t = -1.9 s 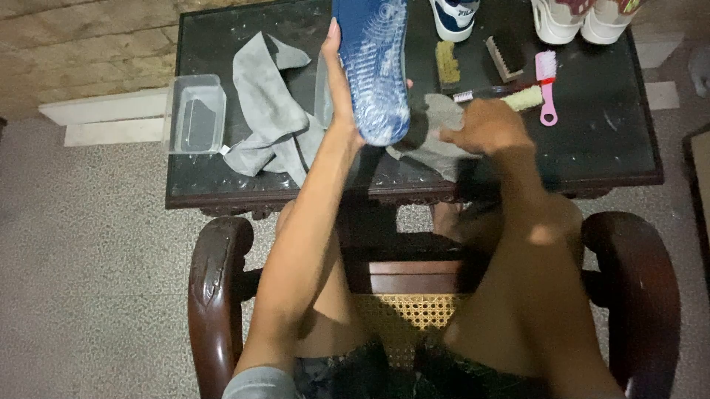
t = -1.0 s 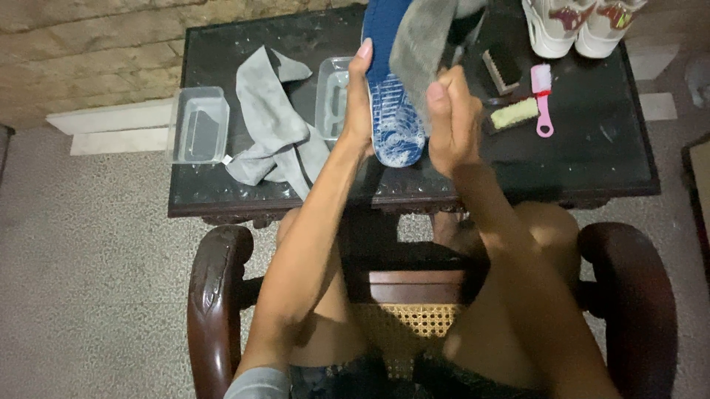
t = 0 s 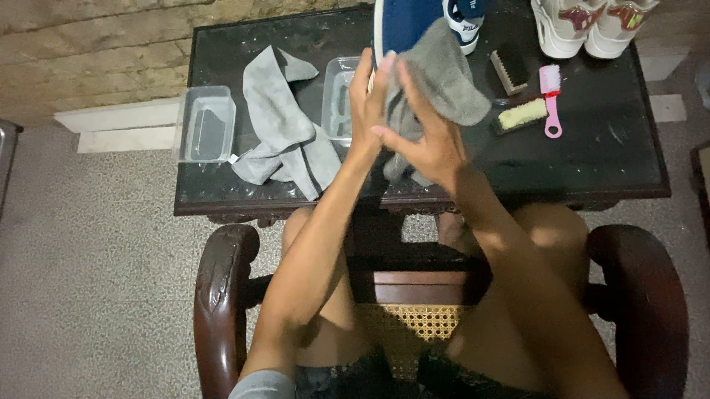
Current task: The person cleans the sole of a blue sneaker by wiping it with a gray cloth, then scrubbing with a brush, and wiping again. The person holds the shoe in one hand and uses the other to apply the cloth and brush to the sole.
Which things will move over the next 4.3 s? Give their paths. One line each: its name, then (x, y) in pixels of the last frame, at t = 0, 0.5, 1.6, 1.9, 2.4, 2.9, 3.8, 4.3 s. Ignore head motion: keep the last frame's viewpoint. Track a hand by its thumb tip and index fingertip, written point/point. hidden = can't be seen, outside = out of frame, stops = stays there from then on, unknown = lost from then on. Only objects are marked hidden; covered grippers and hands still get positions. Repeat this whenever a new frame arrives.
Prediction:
blue-soled sneaker: (402, 44) (404, 49) (352, 58) (354, 62) (361, 53) (380, 55) (387, 67) (384, 67)
darker gray cloth: (435, 89) (458, 91) (424, 97) (442, 94) (415, 113) (442, 88) (463, 97) (447, 86)
left hand: (387, 60)/(396, 55) (408, 77)/(391, 69) (315, 60)/(361, 40) (309, 58)/(368, 62) (324, 49)/(370, 54) (346, 50)/(390, 40) (345, 53)/(393, 40) (344, 58)/(383, 44)
right hand: (377, 130)/(402, 66) (404, 123)/(444, 87) (415, 125)/(403, 86) (469, 103)/(462, 73) (401, 130)/(385, 98) (425, 129)/(434, 142) (464, 86)/(487, 54) (437, 82)/(489, 28)

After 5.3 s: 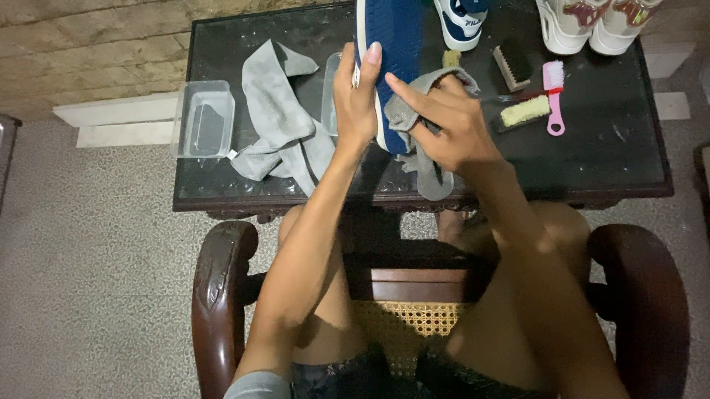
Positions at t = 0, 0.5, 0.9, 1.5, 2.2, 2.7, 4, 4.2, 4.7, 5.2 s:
blue-soled sneaker: (390, 61) (380, 56) (386, 60) (390, 63) (397, 62) (414, 62) (405, 66) (404, 63) (410, 60) (398, 63)
darker gray cloth: (422, 116) (420, 111) (411, 121) (436, 112) (416, 106) (417, 112) (426, 109) (424, 113) (419, 114) (447, 107)
left hand: (374, 49)/(377, 65) (346, 38)/(375, 36) (366, 43)/(378, 56) (357, 43)/(389, 50) (381, 52)/(392, 54) (398, 55)/(410, 50) (388, 48)/(400, 56) (381, 46)/(400, 55) (402, 57)/(405, 56) (365, 46)/(389, 56)
right hand: (408, 107)/(391, 82) (423, 96)/(425, 59) (416, 104)/(405, 71) (447, 74)/(472, 29) (426, 90)/(420, 61) (430, 88)/(429, 53) (441, 80)/(458, 31) (440, 84)/(439, 51) (430, 88)/(430, 55) (471, 64)/(486, 38)

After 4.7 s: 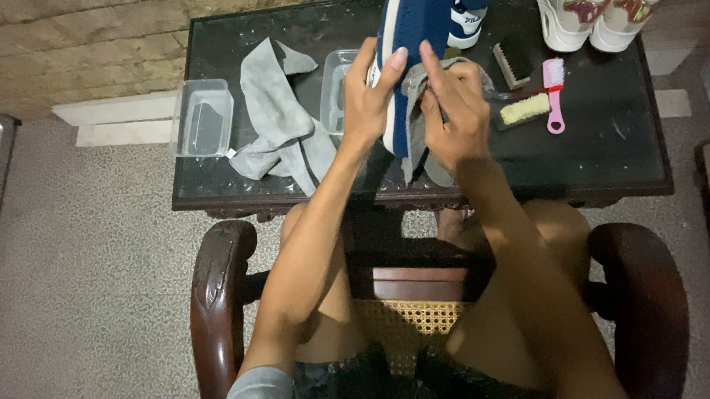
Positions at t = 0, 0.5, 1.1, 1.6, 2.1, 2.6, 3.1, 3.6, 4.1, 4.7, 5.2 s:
blue-soled sneaker: (408, 58) (396, 61) (400, 59) (398, 62) (398, 59) (407, 56) (401, 56) (402, 59) (399, 59) (391, 54) (386, 54)
darker gray cloth: (417, 113) (445, 106) (414, 118) (424, 121) (418, 120) (419, 123) (420, 123) (416, 128) (417, 127) (416, 128) (425, 120)
left hand: (400, 55)/(403, 54) (363, 44)/(387, 54) (384, 50)/(394, 52) (374, 45)/(388, 59) (375, 45)/(397, 46) (381, 40)/(403, 46) (381, 42)/(391, 61) (381, 47)/(399, 55) (373, 42)/(387, 62) (364, 35)/(368, 64) (353, 35)/(375, 51)
right hand: (429, 87)/(428, 53) (470, 62)/(485, 36) (418, 94)/(422, 57) (435, 81)/(438, 53) (428, 86)/(437, 67) (427, 85)/(428, 68) (422, 90)/(425, 69) (424, 94)/(422, 87) (422, 92)/(418, 89) (415, 103)/(401, 80) (437, 84)/(442, 39)

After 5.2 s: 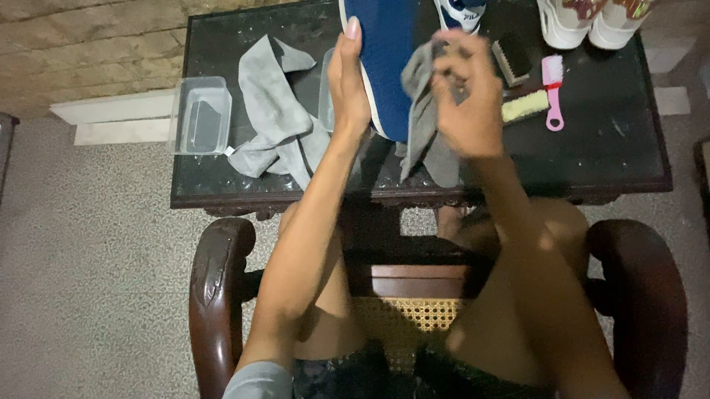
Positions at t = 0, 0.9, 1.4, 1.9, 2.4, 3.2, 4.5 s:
blue-soled sneaker: (384, 50) (374, 56) (394, 60) (398, 62) (378, 54) (372, 48) (370, 48)
darker gray cloth: (424, 116) (436, 136) (440, 132) (451, 129) (433, 148) (437, 159) (437, 159)
left hand: (350, 30)/(373, 47) (331, 35)/(368, 27) (363, 45)/(380, 51) (359, 42)/(395, 34) (340, 29)/(374, 39) (339, 33)/(356, 53) (340, 43)/(353, 30)
right hand: (435, 80)/(440, 35) (429, 80)/(436, 60) (436, 62)/(433, 60) (443, 70)/(443, 67) (409, 124)/(409, 121) (430, 91)/(427, 88) (410, 117)/(400, 112)

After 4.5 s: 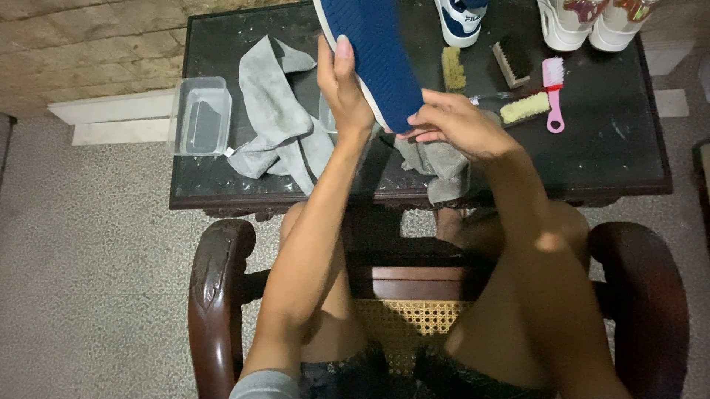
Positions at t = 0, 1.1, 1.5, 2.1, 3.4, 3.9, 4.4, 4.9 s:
blue-soled sneaker: (372, 50) (365, 52) (360, 53) (363, 53) (351, 54) (340, 48) (336, 46) (323, 45)
left hand: (341, 45)/(355, 32) (328, 47)/(349, 33) (324, 48)/(346, 38) (329, 49)/(346, 30) (309, 47)/(332, 28) (297, 47)/(329, 40) (293, 41)/(322, 25) (278, 42)/(323, 30)
right hand: (410, 119)/(400, 114) (403, 122)/(395, 114) (402, 123)/(391, 113) (401, 127)/(389, 110) (421, 98)/(407, 89) (398, 113)/(400, 123) (472, 98)/(479, 18) (499, 125)/(488, 113)

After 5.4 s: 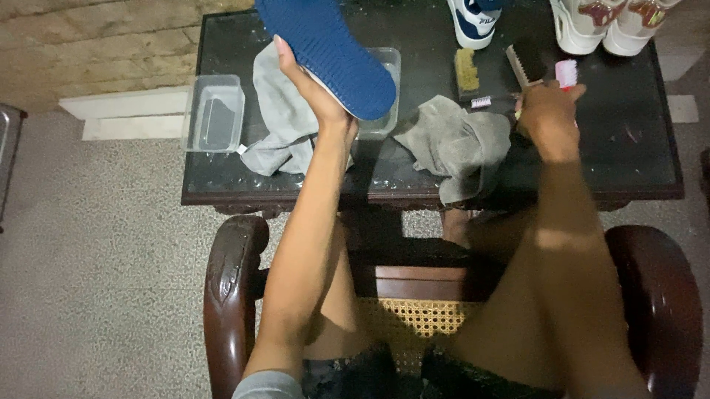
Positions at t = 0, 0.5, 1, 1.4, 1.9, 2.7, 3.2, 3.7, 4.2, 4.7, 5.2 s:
blue-soled sneaker: (322, 44) (315, 50) (295, 60) (297, 58) (314, 53) (330, 48) (363, 51) (385, 50) (382, 51) (395, 53) (424, 63)
wooden brush with pale yellow bristles: (521, 117) (463, 74) (369, 102) (370, 98) (395, 115) (422, 97) (444, 59) (432, 83) (441, 76) (424, 101) (488, 37)
left hand: (277, 46)/(315, 19) (270, 48)/(326, 39) (242, 53)/(283, 30) (245, 50)/(295, 30) (262, 44)/(317, 26) (283, 38)/(332, 23) (321, 32)/(372, 27) (359, 34)/(379, 51) (350, 35)/(379, 37) (365, 33)/(398, 38) (397, 31)/(419, 58)
right hand: (520, 108)/(527, 105) (464, 82)/(481, 49) (382, 108)/(370, 93) (376, 102)/(376, 90) (407, 129)/(398, 105) (424, 110)/(416, 82) (449, 90)/(462, 38) (400, 105)/(409, 68) (407, 104)/(464, 37) (406, 146)/(412, 86) (446, 75)/(470, 17)

